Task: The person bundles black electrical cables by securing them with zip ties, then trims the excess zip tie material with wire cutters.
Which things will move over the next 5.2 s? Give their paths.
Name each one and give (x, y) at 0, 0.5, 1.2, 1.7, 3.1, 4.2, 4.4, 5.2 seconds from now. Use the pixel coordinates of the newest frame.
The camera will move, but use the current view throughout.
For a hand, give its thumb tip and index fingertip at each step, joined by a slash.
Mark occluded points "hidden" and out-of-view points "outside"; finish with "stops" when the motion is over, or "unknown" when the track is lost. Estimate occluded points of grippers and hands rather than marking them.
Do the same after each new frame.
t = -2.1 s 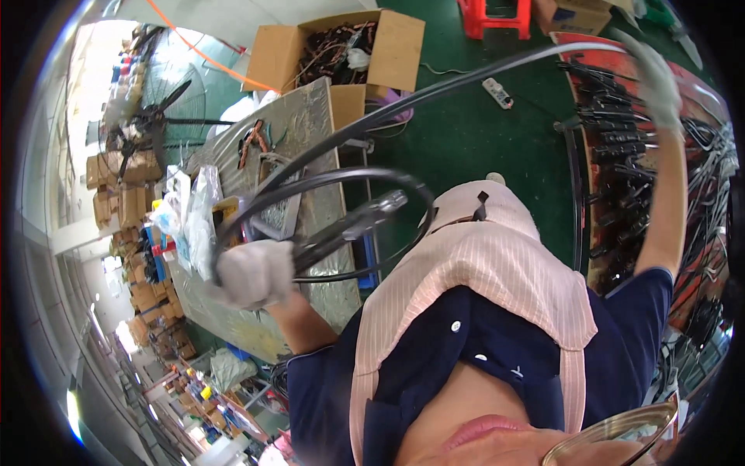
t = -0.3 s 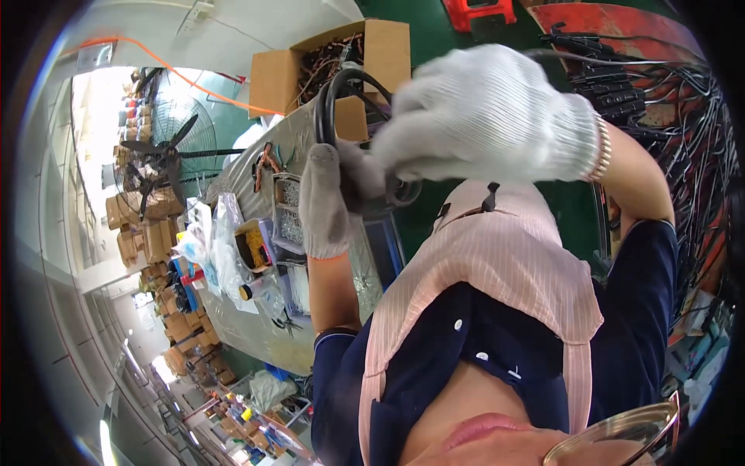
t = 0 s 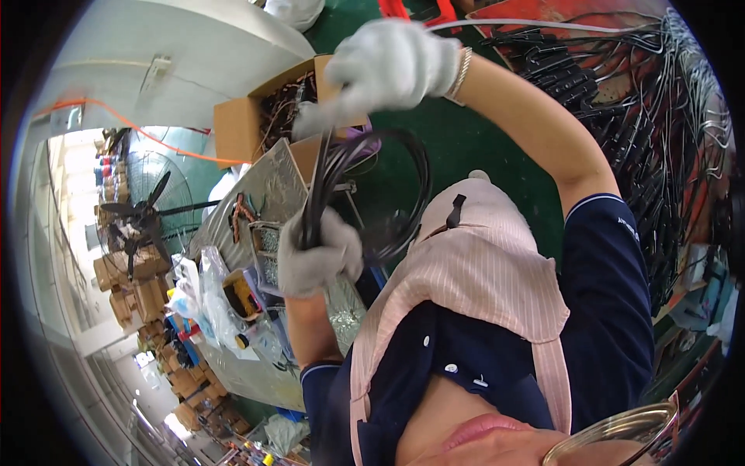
black electrical cable: (363, 186) (312, 223) (324, 249) (386, 146) (357, 315) (360, 366) (370, 349) (423, 358)
left hand: (328, 250)/(334, 253) (258, 274)/(274, 249) (292, 296)/(299, 286) (395, 180)/(401, 175) (376, 314)/(379, 311) (368, 357)/(370, 362) (378, 353)/(388, 355) (429, 352)/(442, 353)
right hand: (359, 93)/(316, 113) (514, 147)/(505, 136) (498, 53)/(469, 47) (416, 184)/(409, 167) (376, 293)/(350, 298) (351, 362)/(349, 369) (330, 337)/(331, 346) (304, 323)/(303, 320)

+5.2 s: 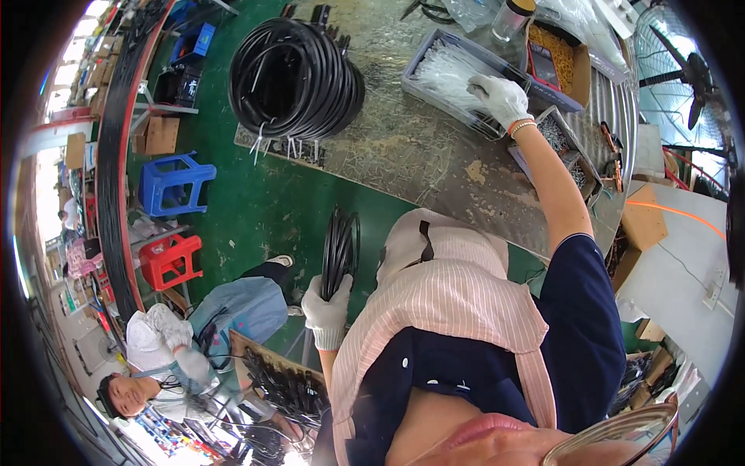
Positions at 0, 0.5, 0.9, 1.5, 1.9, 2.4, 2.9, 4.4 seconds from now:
black electrical cable: (340, 250) (326, 281) (297, 264) (300, 253) (312, 259) (318, 259) (317, 272) (340, 292)
white zip tie: hidden hidden (329, 250) (273, 271) (321, 263) (287, 263) (307, 258) hidden
left hand: (347, 276)/(337, 282) (333, 301)/(288, 291) (308, 291)/(263, 283) (309, 282)/(276, 266) (321, 284)/(289, 264) (330, 292)/(292, 264) (336, 297)/(294, 270) (326, 279)/(299, 263)
right hand: (472, 90)/(474, 85) (445, 94)/(444, 88) (357, 248)/(359, 245) (325, 271)/(326, 269) (337, 271)/(335, 264) (339, 274)/(323, 274) (321, 283)/(312, 273) (308, 285)/(301, 288)

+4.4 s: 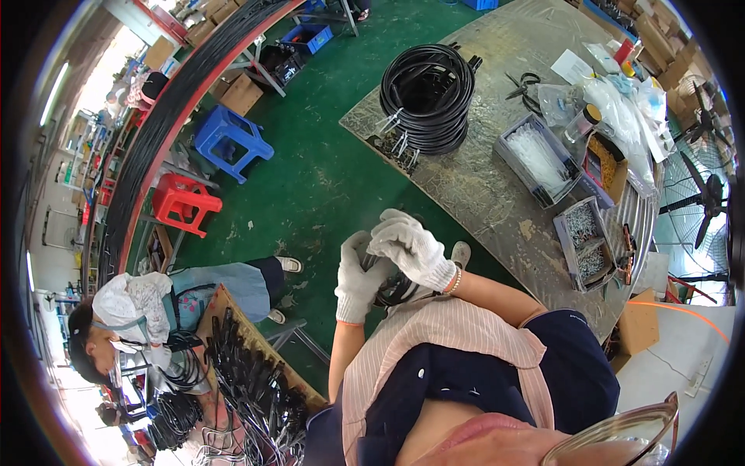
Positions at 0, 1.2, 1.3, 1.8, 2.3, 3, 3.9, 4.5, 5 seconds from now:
black electrical cable: (393, 277) (428, 78) (431, 84) (436, 89) (450, 90) stops
black electrical cable: hidden hidden hidden hidden hidden hidden outside (463, 465) outside
left hand: (388, 259)/(367, 236) (391, 126)/(403, 119) (391, 127)/(405, 120) (435, 74)/(449, 48) (437, 61)/(445, 38) (516, 249)/(542, 237) (532, 367)/(555, 369) (526, 366)/(536, 366) (555, 458)/outside
right hand: (382, 248)/(379, 244) (452, 106)/(486, 89) (455, 112)/(489, 95) (447, 85)/(469, 60) (438, 83)/(463, 60) (405, 459)/outside outside (532, 435)/(531, 441) outside

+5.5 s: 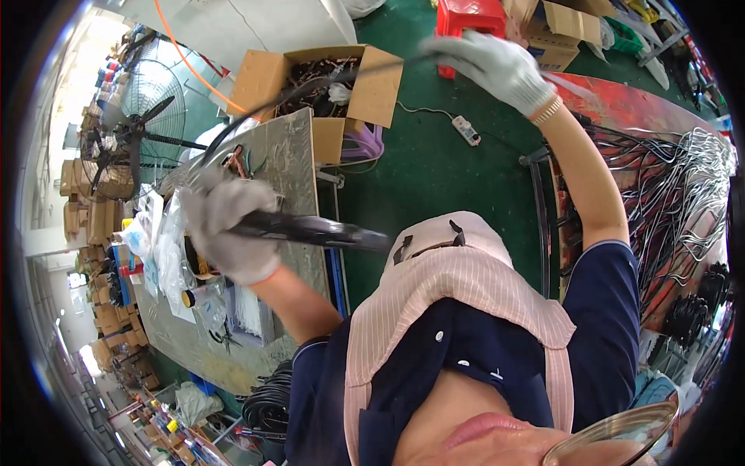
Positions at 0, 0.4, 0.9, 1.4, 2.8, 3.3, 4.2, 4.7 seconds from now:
black electrical cable: (262, 116) (314, 197) (437, 128) (443, 149) (401, 189) (307, 202) (364, 219) (384, 163)
left hand: (186, 195)/(203, 195) (219, 222)/(224, 208) (410, 128)/(431, 125) (350, 172)/(414, 183) (374, 159)/(377, 145) (174, 294)/(210, 307) (234, 242)/(263, 224) (322, 139)/(349, 156)
right hand: (458, 63)/(444, 42) (569, 174)/(566, 162) (516, 51)/(500, 41) (523, 43)/(514, 25) (417, 156)/(403, 128) (592, 114)/(585, 98) (597, 111)/(599, 94) (515, 200)/(515, 185)

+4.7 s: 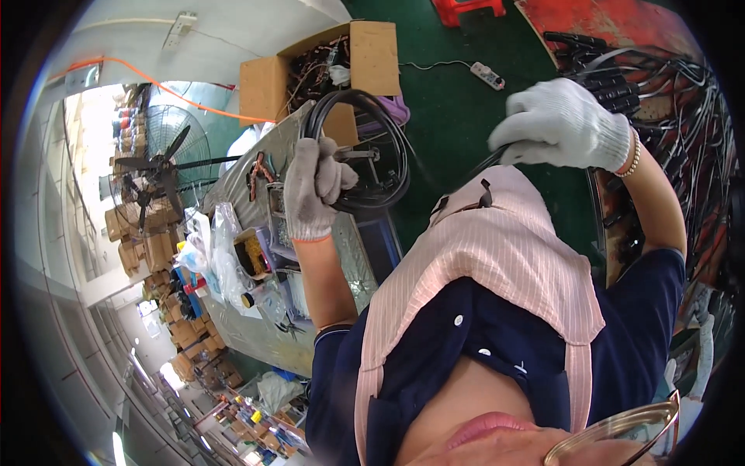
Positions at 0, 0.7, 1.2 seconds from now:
black electrical cable: (361, 151) (375, 176) (387, 120)
left hand: (302, 144)/(333, 150) (341, 219)/(343, 198) (389, 160)/(388, 141)
right hand: (515, 157)/(513, 139) (515, 76)/(489, 60) (414, 173)/(413, 153)

